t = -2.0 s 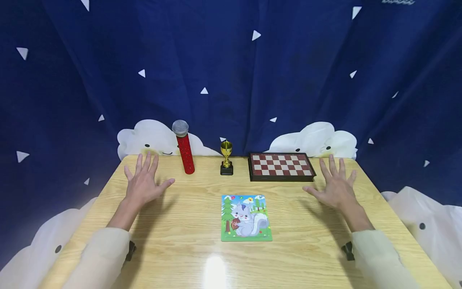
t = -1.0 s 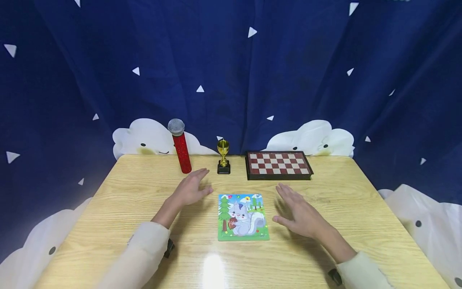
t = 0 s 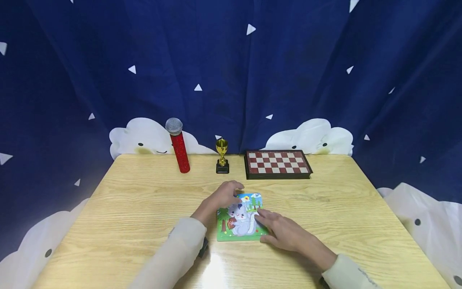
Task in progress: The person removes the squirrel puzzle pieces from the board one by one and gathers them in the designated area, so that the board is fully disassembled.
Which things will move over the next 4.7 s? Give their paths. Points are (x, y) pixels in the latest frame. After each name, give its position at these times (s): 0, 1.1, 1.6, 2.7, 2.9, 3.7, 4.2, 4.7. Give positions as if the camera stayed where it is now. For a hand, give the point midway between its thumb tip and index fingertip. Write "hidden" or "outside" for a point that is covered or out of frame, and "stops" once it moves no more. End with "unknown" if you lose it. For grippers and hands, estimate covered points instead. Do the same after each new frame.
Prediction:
puzzle piece with small trees and sky: (252, 202) (252, 202) (254, 203) (254, 202) (253, 200) (207, 196) (197, 199) (198, 200)
left hand: (245, 194) (253, 203) (253, 203) (254, 194) (253, 192) (208, 187) (199, 191) (199, 193)

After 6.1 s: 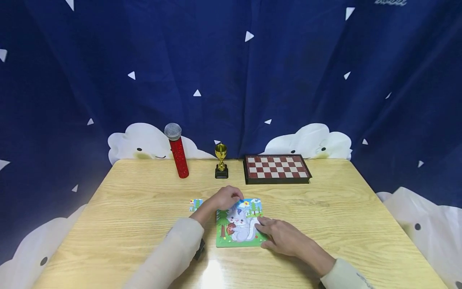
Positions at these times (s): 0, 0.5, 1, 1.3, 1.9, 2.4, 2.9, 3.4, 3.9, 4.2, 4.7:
puzzle piece with squirrel ears: (240, 208) (240, 208) (240, 208) (241, 207) (240, 206) (234, 205) (207, 201) (183, 201) (179, 205) stops
left hand: (242, 199) (245, 204) (244, 204) (244, 202) (240, 201) (234, 198) (207, 194) (185, 195) (181, 198) (183, 199) (193, 195)

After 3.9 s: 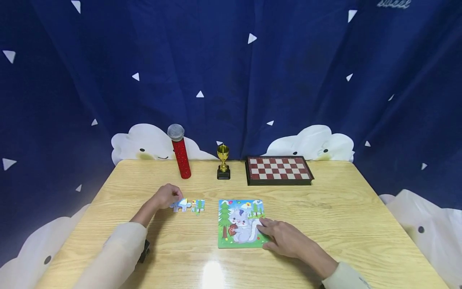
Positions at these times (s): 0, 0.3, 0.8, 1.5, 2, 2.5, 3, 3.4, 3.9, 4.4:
puzzle piece with green treetop: (227, 209) (227, 209) (227, 209) (227, 209) (227, 209) (228, 209) (228, 209) (228, 208) (219, 205) (186, 202)
left hand: (183, 199) (185, 199) (195, 196) (225, 204) (231, 216) (230, 217) (233, 205) (231, 199) (219, 196) (189, 193)

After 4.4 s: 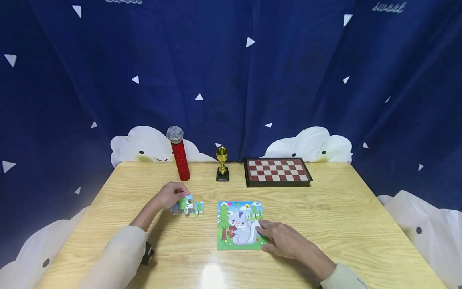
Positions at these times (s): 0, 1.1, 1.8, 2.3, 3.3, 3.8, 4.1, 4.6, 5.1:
puzzle piece with green treetop: (186, 203) (162, 208) stops
puzzle piece with squirrel tail: (254, 223) (254, 223) (254, 223) (254, 223) (254, 223) (255, 223) (256, 223) (255, 222) (237, 219)
left hand: (189, 194) (166, 201) (181, 198) (210, 197) (251, 215) (252, 216) (253, 215) (253, 215) (235, 212)

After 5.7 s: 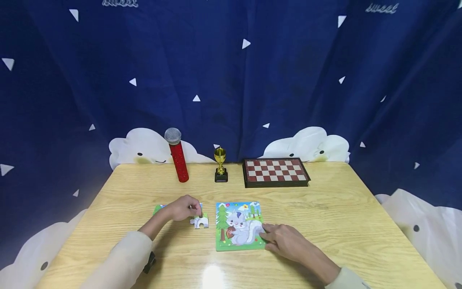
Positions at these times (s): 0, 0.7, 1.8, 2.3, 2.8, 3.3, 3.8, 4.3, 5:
puzzle piece with squirrel face: (239, 225) (239, 225) (239, 225) (239, 225) (240, 223) (239, 222) (239, 221) (224, 220) (182, 221)
left hand: (201, 213) (196, 219) (231, 212) (239, 212) (241, 214) (241, 213) (241, 213) (224, 210) (186, 210)

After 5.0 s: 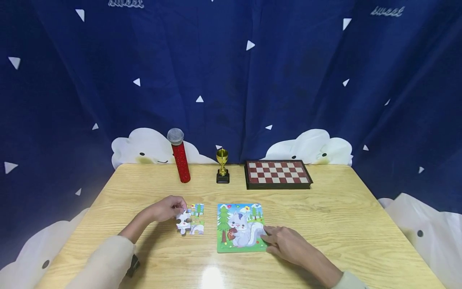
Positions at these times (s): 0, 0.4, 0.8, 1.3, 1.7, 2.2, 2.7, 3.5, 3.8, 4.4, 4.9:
left hand: (187, 211) (182, 216) (182, 217) (186, 210) (205, 209) (226, 216) (232, 223) (234, 220) (234, 219) (234, 220) (224, 214)
right hand: (265, 243) (265, 242) (265, 242) (265, 242) (265, 243) (264, 243) (249, 242) (238, 244) stops

